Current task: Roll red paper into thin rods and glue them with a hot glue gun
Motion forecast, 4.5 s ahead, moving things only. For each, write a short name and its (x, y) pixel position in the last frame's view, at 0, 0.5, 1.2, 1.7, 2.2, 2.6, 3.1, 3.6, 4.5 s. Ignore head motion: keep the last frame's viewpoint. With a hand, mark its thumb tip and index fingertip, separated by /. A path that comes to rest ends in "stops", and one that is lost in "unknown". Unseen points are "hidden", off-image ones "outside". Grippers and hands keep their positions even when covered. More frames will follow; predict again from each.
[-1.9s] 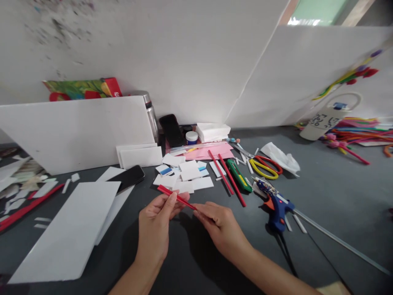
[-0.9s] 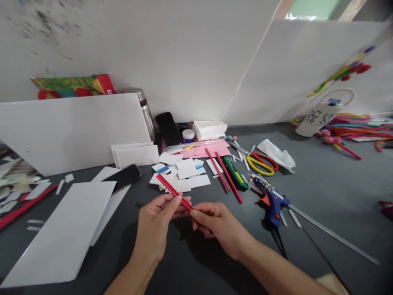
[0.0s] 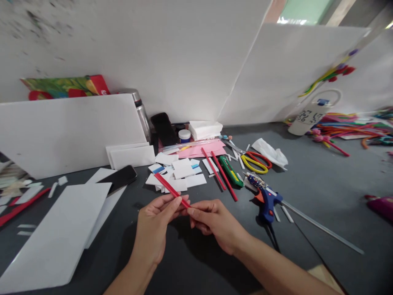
rolled red paper strip: (180, 198) (175, 199) (178, 203) (183, 202) (183, 202) (181, 207) (177, 210) (179, 210) (175, 201)
left hand: (181, 197)/(181, 197) (171, 191)/(170, 191) (173, 193)/(173, 193) (186, 201)/(185, 199) (185, 200)/(186, 199) (169, 190)/(169, 190) (157, 184)/(158, 184) (170, 191)/(168, 188) (177, 196)/(177, 198)
right hand: (187, 209)/(191, 224) (189, 212)/(184, 220) (188, 213)/(182, 222) (190, 210)/(186, 221) (189, 211)/(184, 220) (186, 216)/(181, 224) (184, 218)/(180, 229) (184, 217)/(181, 228) (188, 216)/(184, 224)

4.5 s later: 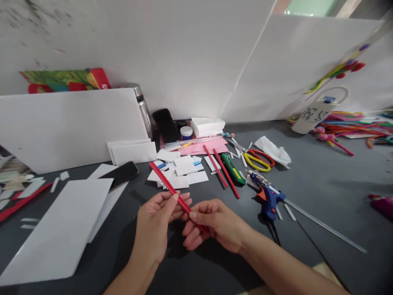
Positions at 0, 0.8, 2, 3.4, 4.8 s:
rolled red paper strip: (177, 197) (176, 195) (205, 236) (207, 231) (183, 205)
left hand: (179, 192)/(179, 195) (177, 190)/(177, 191) (214, 229)/(213, 231) (213, 222)/(215, 223) (184, 196)/(184, 192)
right hand: (190, 213)/(186, 220) (187, 216)/(186, 221) (202, 196)/(206, 200) (206, 190)/(213, 198) (183, 225)/(186, 235)

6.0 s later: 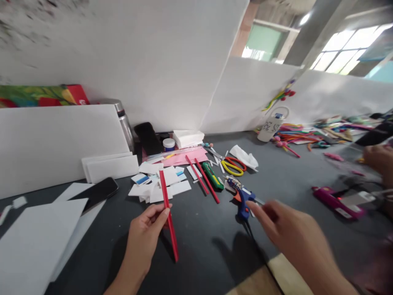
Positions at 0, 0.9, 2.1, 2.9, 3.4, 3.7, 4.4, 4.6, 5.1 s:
blue hot glue gun: (243, 197) (264, 193) (255, 179) (203, 186) stops
right hand: (249, 218)/(249, 216) (246, 196)/(247, 192) (242, 187)/(248, 190) (193, 194)/(188, 206) (195, 195)/(199, 210) (196, 194)/(202, 212) stops

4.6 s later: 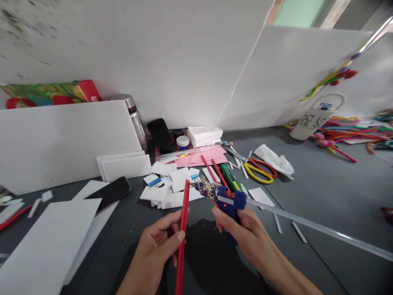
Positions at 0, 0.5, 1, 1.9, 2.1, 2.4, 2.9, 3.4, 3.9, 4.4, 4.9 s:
blue hot glue gun: (228, 201) (227, 203) (225, 205) (222, 210) (221, 210) (221, 212) (225, 208) (222, 212) (219, 216) stops
left hand: (186, 229)/(185, 211) (186, 228)/(185, 211) (185, 227)/(184, 210) (181, 224)/(181, 208) (180, 224)/(181, 208) (180, 224)/(181, 209) (184, 226)/(184, 210) (180, 224)/(181, 208) (179, 222)/(180, 206) stops
right hand: (215, 208)/(223, 228) (214, 209)/(224, 230) (212, 214)/(222, 233) (210, 221)/(220, 237) (209, 223)/(216, 236) (209, 223)/(221, 239) (212, 218)/(224, 235) (210, 225)/(217, 236) (207, 228)/(214, 237) (206, 230)/(210, 237) (208, 227)/(207, 230)

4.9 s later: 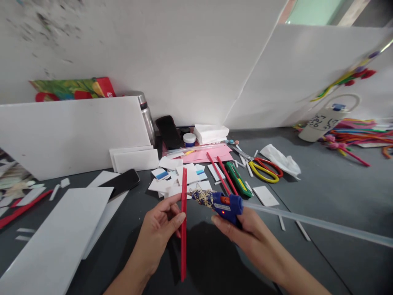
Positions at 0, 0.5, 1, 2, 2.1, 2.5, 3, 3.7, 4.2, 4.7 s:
rolled red paper strip: (184, 221) (183, 220) (181, 217) (180, 213) (180, 213) (180, 214) (182, 217) (178, 210) (176, 210) (175, 207)
blue hot glue gun: (225, 206) (224, 207) (220, 211) (219, 214) (219, 213) (220, 214) (223, 211) (218, 216) (216, 218) (215, 221)
left hand: (185, 211)/(184, 195) (184, 211)/(183, 195) (182, 208)/(179, 192) (181, 207)/(178, 190) (181, 206)/(177, 190) (180, 205)/(174, 192) (183, 209)/(176, 201) (178, 203)/(171, 194) (177, 202)/(171, 191) (175, 202)/(170, 189)
right hand: (213, 215)/(212, 220) (214, 217)/(212, 220) (209, 222)/(200, 210) (209, 226)/(199, 213) (209, 226)/(199, 214) (209, 226)/(199, 211) (212, 219)/(207, 219) (208, 229)/(199, 217) (206, 230)/(198, 219) (205, 234)/(197, 222)

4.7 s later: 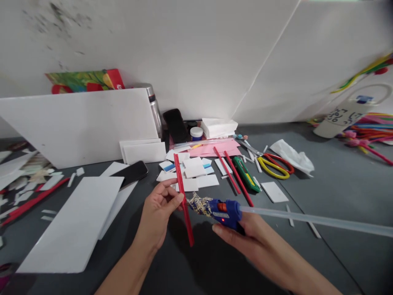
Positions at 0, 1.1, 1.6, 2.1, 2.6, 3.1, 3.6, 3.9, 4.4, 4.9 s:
rolled red paper strip: (183, 197) (182, 198) (179, 195) (181, 196) (175, 191) (171, 188) (172, 189) (170, 186) stops
blue hot glue gun: (223, 212) (222, 211) (220, 215) (221, 214) (220, 217) stops
left hand: (183, 193)/(178, 181) (184, 192)/(179, 180) (180, 189)/(174, 178) (181, 191)/(176, 179) (176, 187)/(169, 176) (172, 186)/(165, 175) stops
right hand: (214, 224)/(205, 213) (212, 223)/(205, 215) (212, 228)/(213, 233) (212, 228)/(207, 220) (213, 231)/(212, 233) (213, 232)/(209, 232) (213, 233)/(215, 239) (214, 233)/(216, 241) (214, 234)/(220, 244) (214, 232)/(216, 240)

